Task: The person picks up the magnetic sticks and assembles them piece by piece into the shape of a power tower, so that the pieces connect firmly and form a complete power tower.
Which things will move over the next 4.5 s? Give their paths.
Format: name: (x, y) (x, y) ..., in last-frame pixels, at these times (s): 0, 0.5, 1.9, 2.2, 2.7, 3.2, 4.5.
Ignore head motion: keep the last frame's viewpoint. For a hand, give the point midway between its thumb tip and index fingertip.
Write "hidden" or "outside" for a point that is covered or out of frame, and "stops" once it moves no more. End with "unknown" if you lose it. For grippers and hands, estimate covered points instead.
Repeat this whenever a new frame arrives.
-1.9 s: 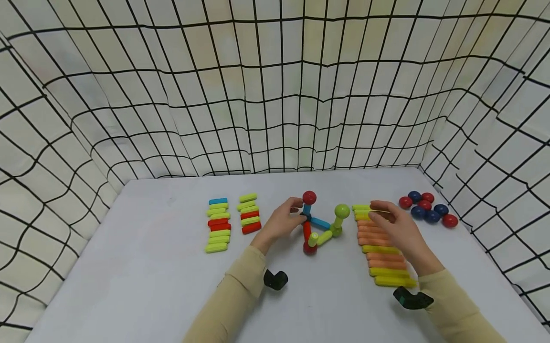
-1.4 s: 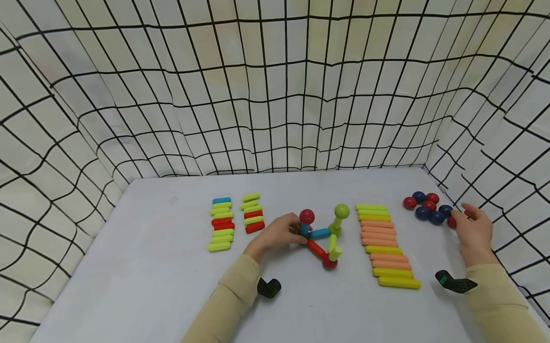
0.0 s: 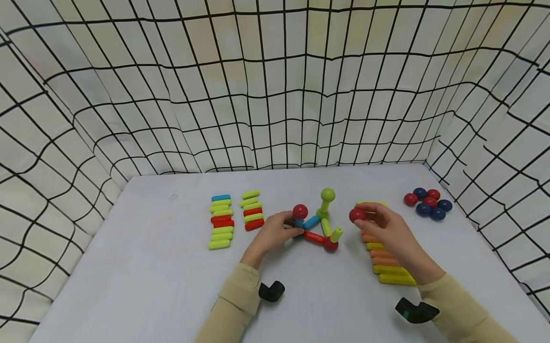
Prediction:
red magnetic ball: (357, 215) (342, 223) (329, 222) stops
long yellow magnetic stick: (398, 280) (398, 280) (398, 283) (397, 283) (392, 272) (355, 224) (329, 208)
right hand: (346, 213) (329, 222) (382, 274) (380, 282) (377, 270) (345, 219) (320, 221)

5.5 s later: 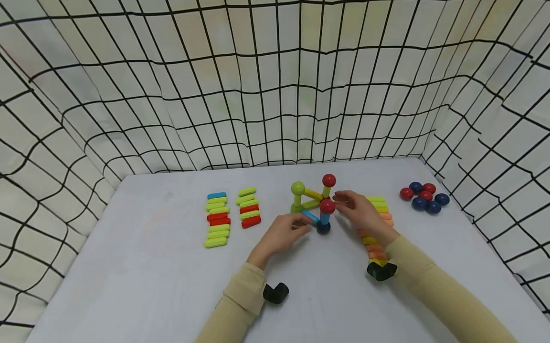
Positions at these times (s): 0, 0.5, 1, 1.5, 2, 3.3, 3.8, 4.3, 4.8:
green magnetic ball: (297, 189) (298, 189) (296, 196) (294, 198) (294, 198) (294, 198) (294, 198) (300, 201) (322, 202)
red magnetic ball: (329, 180) (329, 180) (322, 181) (320, 182) (319, 181) (319, 181) (319, 181) (308, 175) (296, 182)
long yellow magnetic stick: (380, 262) (380, 262) (380, 262) (389, 265) (373, 232) (324, 196) (321, 199) (319, 194) (312, 190)
left hand: (300, 224) (285, 203) (287, 211) (286, 213) (286, 213) (286, 214) (286, 214) (290, 216) (290, 211)
right hand: (326, 201) (366, 231) (383, 265) (380, 267) (364, 236) (316, 205) (318, 209) (323, 214) (333, 204)

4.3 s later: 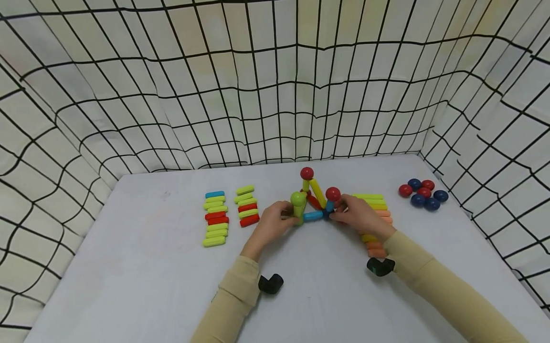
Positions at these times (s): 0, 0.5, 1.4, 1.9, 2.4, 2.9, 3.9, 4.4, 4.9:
green magnetic ball: (298, 199) (321, 201) (327, 204) (329, 205) (329, 205) (329, 205) (327, 205) (311, 211) (305, 214)
red magnetic ball: (307, 173) (294, 181) (292, 194) (292, 198) (292, 198) (292, 198) (292, 193) (298, 183) (305, 184)
long yellow magnetic stick: (306, 198) (306, 198) (310, 208) (310, 210) (310, 211) (310, 211) (307, 209) (302, 207) hidden
long yellow magnetic stick: (318, 192) (311, 188) (307, 194) (306, 197) (306, 197) (306, 197) (306, 195) (313, 195) (317, 199)
long orange magnetic stick: (377, 253) (377, 253) (387, 253) (386, 251) (339, 203) (323, 193) (321, 193) (323, 210) (320, 217)
left hand: (288, 215) (288, 210) (286, 204) (286, 210) (286, 210) (286, 211) (281, 208) (272, 208) (242, 219)
right hand: (321, 212) (332, 202) (379, 258) (374, 249) (328, 201) (315, 200) (313, 197) (318, 205) (322, 214)

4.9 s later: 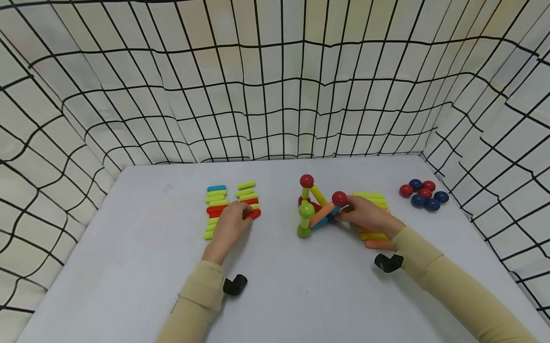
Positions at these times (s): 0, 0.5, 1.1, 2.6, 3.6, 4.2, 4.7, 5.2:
magnetic stick and ball tower: (317, 208) (314, 208) (313, 208) (309, 197) stops
green magnetic ball: (306, 211) (302, 211) (301, 211) (293, 176) stops
red magnetic ball: (307, 181) (303, 181) (303, 181) (327, 180) stops
long orange magnetic stick: (321, 214) (318, 216) (317, 216) (297, 194) stops
short red magnetic stick: (253, 214) (290, 201) (300, 195) (311, 178) stops
short lime magnetic stick: (248, 208) (248, 208) (248, 208) hidden (282, 204) (295, 189) stops
left hand: (243, 214) (275, 201) (284, 194) (255, 202) (269, 205) (282, 189) (285, 190) (287, 219)
right hand: (323, 211) (318, 215) (317, 214) (319, 200) (311, 197) stops

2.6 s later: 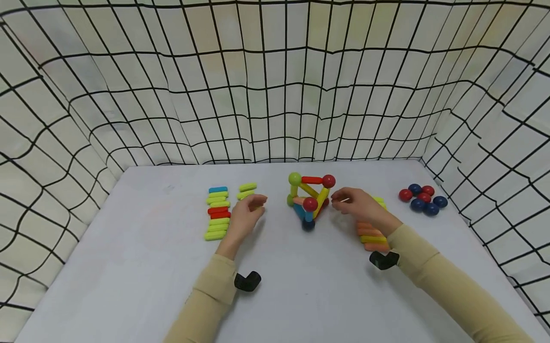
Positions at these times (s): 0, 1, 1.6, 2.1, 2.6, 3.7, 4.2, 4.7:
green magnetic ball: (295, 179) (295, 179) (295, 179) (295, 179) (294, 179) (318, 174) stops
red magnetic ball: (328, 181) (328, 181) (328, 181) (328, 181) (328, 184) (317, 202) stops
long yellow magnetic stick: (321, 202) (321, 202) (321, 202) (321, 202) (318, 203) (299, 203) stops
long orange magnetic stick: (299, 201) (299, 201) (299, 201) (299, 201) (299, 201) (299, 201) (299, 201) (300, 189)
short lime magnetic stick: hidden (283, 206) (296, 191) (300, 192) (299, 192) (303, 179) stops
short red magnetic stick: (249, 204) (249, 204) (249, 204) (249, 204) (249, 204) (257, 204) (271, 213) (291, 204)
left hand: (256, 203) (270, 206) (283, 191) (286, 192) (288, 221) (247, 203) (262, 211) (278, 200)
right hand: (320, 203) (312, 200) (313, 202) (312, 203) (311, 202) (317, 199) (308, 194) (307, 198)

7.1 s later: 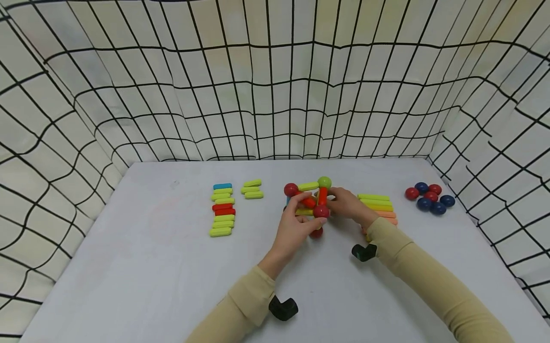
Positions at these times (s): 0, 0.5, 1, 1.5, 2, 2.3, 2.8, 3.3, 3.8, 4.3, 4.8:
magnetic stick and ball tower: (310, 205) (310, 204) (310, 204) (317, 205) (318, 205) (318, 205) (319, 205) (318, 204) (317, 204) (318, 204) (322, 201)
red magnetic ball: (321, 212) (322, 212) (321, 211) (334, 210) (337, 208) (338, 208) (337, 209) (338, 210) (337, 210) (337, 209) (344, 199)
long yellow magnetic stick: (305, 212) (305, 213) (305, 211) (312, 215) (315, 215) (315, 215) (315, 215) (315, 215) (315, 215) (315, 215) (324, 211)
short red magnetic stick: (322, 196) (322, 197) (323, 196) (328, 195) (330, 193) (330, 193) (330, 193) (330, 193) (330, 193) (330, 193) (332, 187)
short red magnetic stick: (308, 201) (308, 202) (305, 200) (315, 204) (318, 204) (318, 204) (318, 204) (318, 204) (318, 204) (318, 204) (326, 200)
short lime magnetic stick: (253, 195) (253, 195) (253, 195) (253, 195) (257, 195) (258, 195) (259, 194) (289, 181) (302, 186) (304, 188) (313, 188)
left hand: (307, 205) (308, 207) (283, 191) (297, 198) (261, 187) (248, 195) (247, 195) (278, 182) (290, 186) (272, 178) (248, 187)
right hand: (310, 198) (309, 198) (315, 195) (321, 218) (322, 212) (326, 213) (325, 218) (319, 222) (318, 223) (318, 222) (325, 211)

